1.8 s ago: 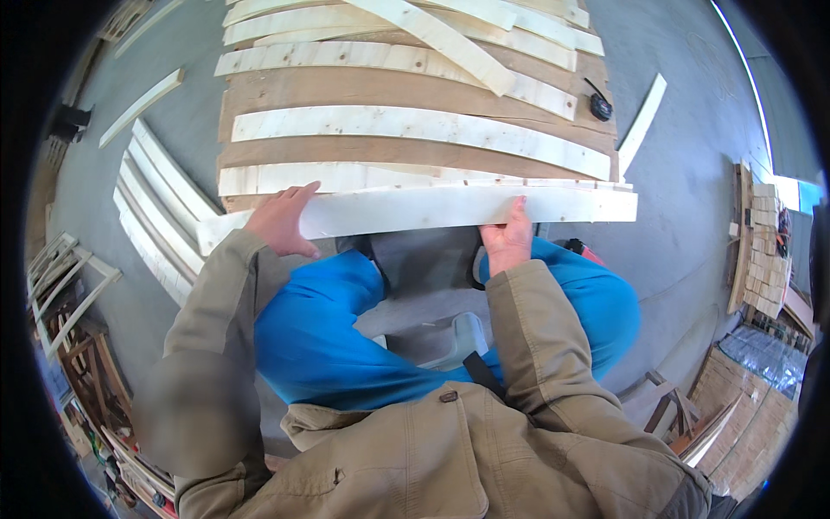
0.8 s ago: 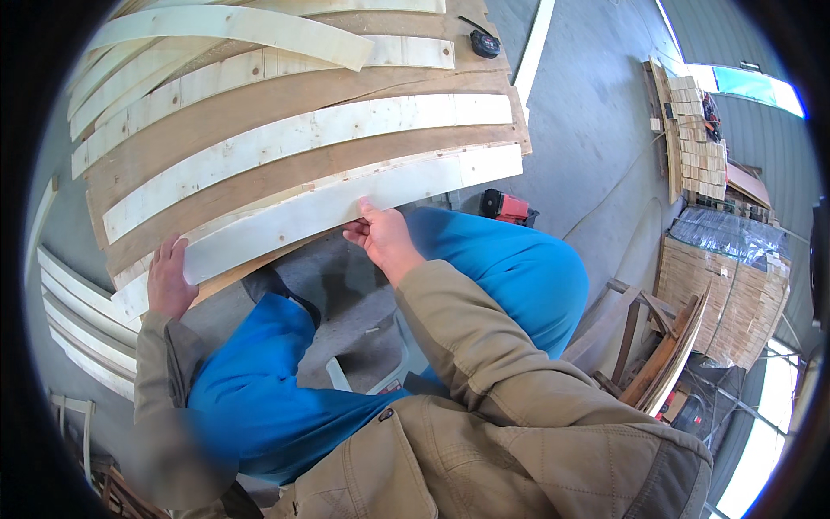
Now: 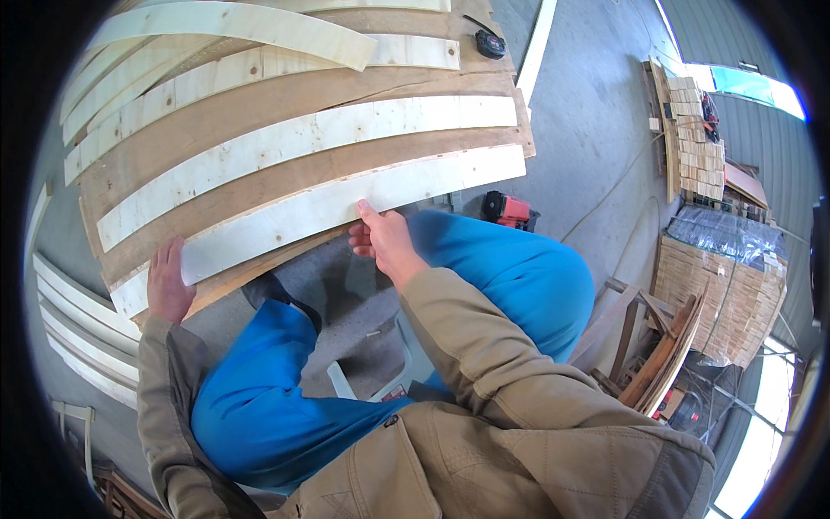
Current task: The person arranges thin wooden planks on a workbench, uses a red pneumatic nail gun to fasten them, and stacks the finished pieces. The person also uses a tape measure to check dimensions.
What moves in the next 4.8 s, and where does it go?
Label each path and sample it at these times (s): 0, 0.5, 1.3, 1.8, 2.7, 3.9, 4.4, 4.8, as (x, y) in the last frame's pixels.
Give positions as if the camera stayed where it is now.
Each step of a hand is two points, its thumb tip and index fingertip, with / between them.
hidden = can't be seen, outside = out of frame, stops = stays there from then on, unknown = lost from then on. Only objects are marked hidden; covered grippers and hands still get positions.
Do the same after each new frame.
curved pale wooden plank: (315, 209) (301, 213) (314, 207) (305, 211) (299, 173) (313, 187) (292, 192) (289, 214)
left hand: (182, 279)/(179, 239) (185, 277)/(180, 240) (184, 277)/(177, 237) (187, 282)/(176, 238) (171, 267)/(168, 231) (171, 243)/(166, 242) (173, 251)/(166, 239) (195, 280)/(189, 269)
right hand: (360, 203)/(358, 219) (341, 256)/(359, 256) (384, 188)/(374, 167) (385, 188)/(377, 174) (401, 165)/(389, 145) (407, 168)/(415, 147) (427, 153)/(418, 147) (419, 181)/(400, 167)

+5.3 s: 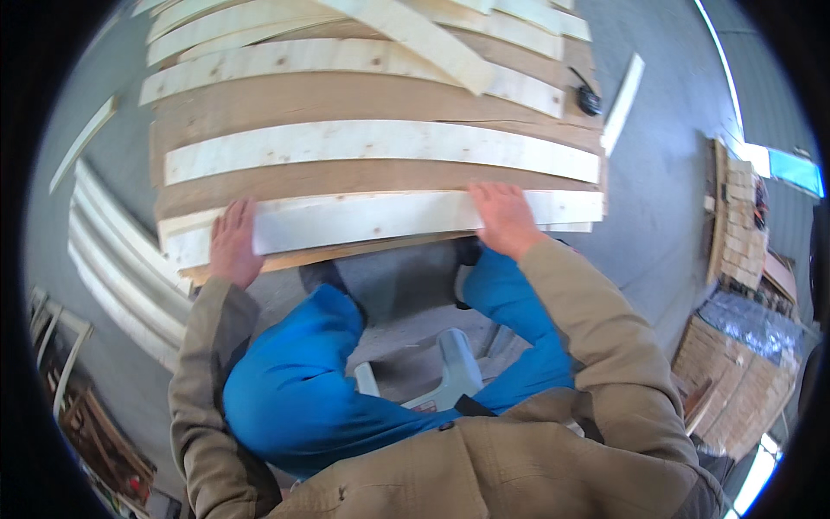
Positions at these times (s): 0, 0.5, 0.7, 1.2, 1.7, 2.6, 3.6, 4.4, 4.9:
curved pale wooden plank: (383, 217) (399, 213) (400, 213) (395, 215) (392, 209) (385, 205) stops
curved pale wooden plank: (385, 139) (385, 139) (385, 139) (385, 139) (385, 139) (381, 133) (377, 152) (425, 213) (441, 216)
left hand: (254, 248)/(251, 200) (247, 239)/(249, 199) (246, 239)/(248, 199) (246, 233)/(252, 206) (250, 240)/(253, 199) (255, 164)/(251, 126) (267, 180)/(252, 175) (283, 260)/(276, 249) (276, 274)/(266, 267)
right hand: (484, 226)/(472, 186) (474, 213)/(463, 186) (473, 212)/(462, 187) (474, 210)/(465, 190) (472, 209)/(467, 166) (492, 140)/(484, 135) (558, 186)/(561, 172) (570, 231)/(574, 228) (557, 233)/(560, 224)

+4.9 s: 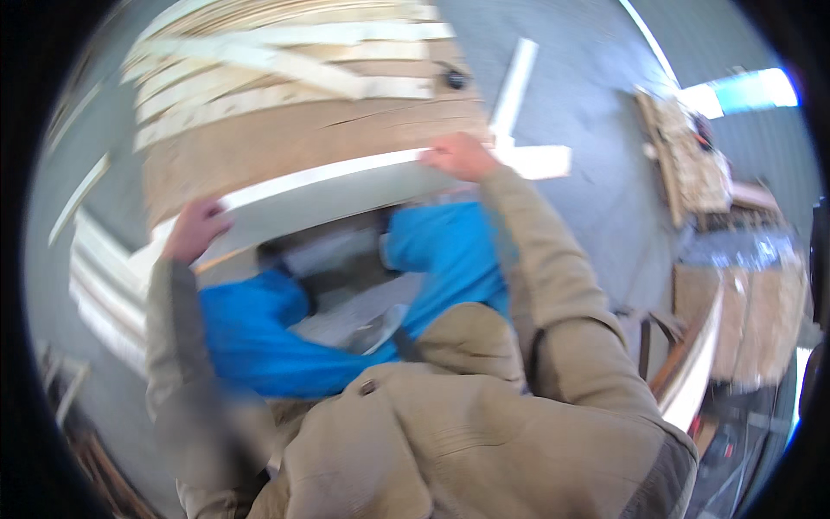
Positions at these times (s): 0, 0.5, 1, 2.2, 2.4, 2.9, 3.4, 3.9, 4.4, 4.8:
curved pale wooden plank: (350, 189) (334, 180) (342, 163) (326, 176) (318, 184) (310, 194) (303, 196) (310, 193) (340, 189) (346, 193)
left hand: (226, 222)/(221, 222) (211, 200)/(204, 194) (216, 205)/(215, 195) (227, 226)/(214, 190) (232, 228)/(220, 194) (241, 233)/(228, 201) (230, 234)/(218, 198) (204, 236)/(189, 204) (241, 222)/(235, 187) (240, 228)/(238, 202)
right hand: (420, 159)/(431, 160) (425, 185)/(426, 159) (437, 169)/(434, 143) (426, 174)/(418, 139) (416, 186)/(408, 150) (400, 191)/(388, 157) (386, 191)/(376, 156) (395, 175)/(392, 143) (466, 164)/(461, 136) (459, 180)/(448, 160)

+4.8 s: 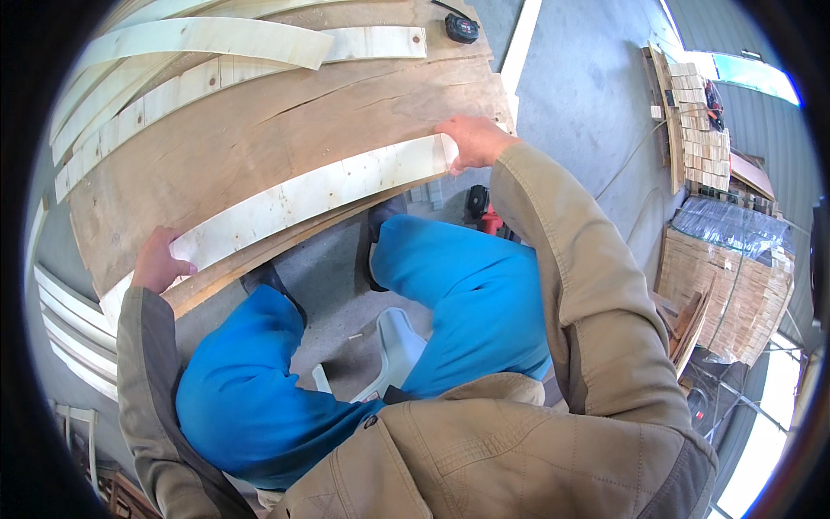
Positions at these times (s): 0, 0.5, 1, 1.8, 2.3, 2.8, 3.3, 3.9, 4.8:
curved pale wooden plank: hidden hidden (292, 190) (314, 170) (309, 170) (317, 160) (315, 162) (285, 186) (247, 201)
curved pale wooden plank: (309, 195) (309, 211) (295, 198) (315, 180) (312, 179) (317, 171) (315, 172) (291, 195) (258, 207)
pale wooden plank with brown streaks: hidden hidden (288, 181) (313, 159) (306, 161) (320, 148) (318, 150) (274, 175) (220, 202)
left hand: (188, 273)/(177, 237) (191, 278)/(176, 247) (179, 269)/(166, 245) (186, 246)/(173, 214) (195, 242)/(187, 213) (194, 242)/(184, 212) (192, 246)/(183, 213) (206, 239)/(197, 221) (199, 240)/(187, 224)
right hand: (458, 170)/(443, 139) (459, 175)/(445, 144) (462, 151)/(458, 133) (457, 136)/(448, 122) (500, 119)/(518, 86) (495, 145)/(493, 118) (487, 141)/(481, 117) (508, 140)/(505, 121) (508, 141)/(502, 118)

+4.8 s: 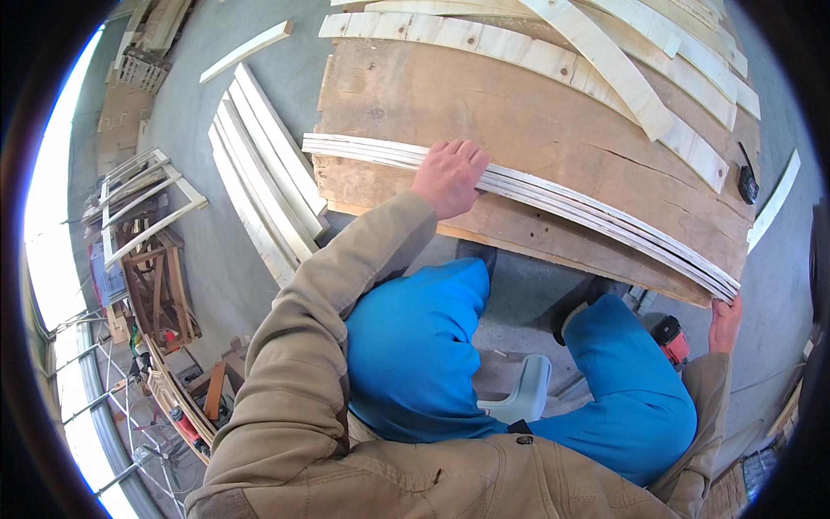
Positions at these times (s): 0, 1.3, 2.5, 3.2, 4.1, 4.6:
curved pale wooden plank: (538, 192) (542, 194) (542, 194) (542, 194) (585, 210) (577, 208)
curved pale wooden plank: (536, 201) (539, 200) (539, 200) (539, 200) (579, 215) (571, 213)
pale wooden plank with brown streaks: (541, 183) (550, 166) stops
left hand: (477, 186)/(481, 166) (449, 175)/(423, 137) (400, 161)/(408, 169) (380, 159)/(397, 175) (389, 180)/(393, 182) (386, 182)/(392, 182)
right hand: (720, 301)/(728, 279) (719, 329)/(732, 311) (709, 320)/(717, 300) (716, 318)/(725, 303) (555, 210)/(564, 198) (555, 213)/(556, 210)

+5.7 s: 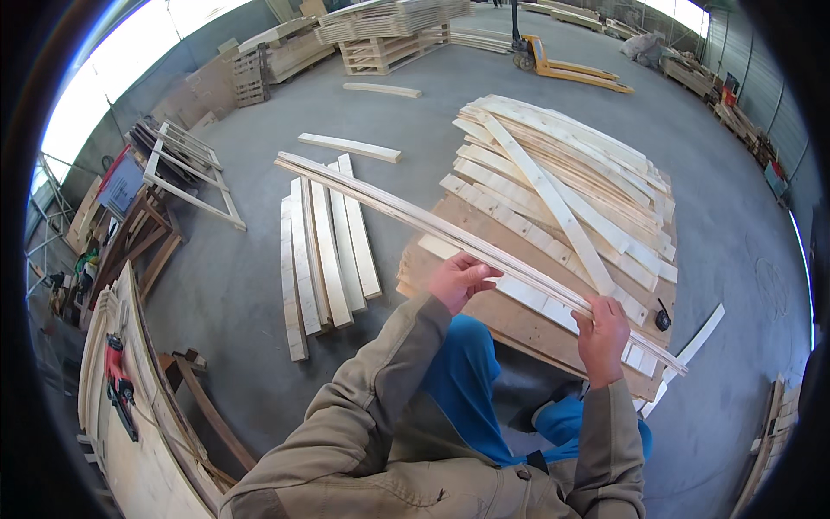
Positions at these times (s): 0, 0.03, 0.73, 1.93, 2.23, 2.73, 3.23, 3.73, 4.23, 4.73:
curved pale wooden plank: (473, 244) (473, 243) (482, 239) (512, 293) (474, 277) hidden hidden hidden hidden hidden
curved pale wooden plank: (472, 250) (472, 250) (480, 247) (508, 299) (470, 284) (611, 212) (643, 300) (576, 323) (547, 345) (541, 342)
left hand: (485, 265)/(490, 251) (487, 269)/(492, 256) (521, 281)/(531, 260) (535, 327)/(548, 290) (537, 334)/(544, 299) (634, 290)/(639, 255) (600, 320)/(598, 304) (538, 310)/(537, 293) (505, 309)/(509, 298) (501, 305)/(514, 291)
right hand: (577, 315)/(586, 299) (579, 315)/(587, 299) (590, 325)/(602, 309) (573, 339)/(586, 326) (569, 346)/(586, 328) (623, 306)/(632, 296) (637, 324)/(639, 309) (596, 376)/(603, 363) (618, 375)/(633, 348) (610, 371)/(620, 338)

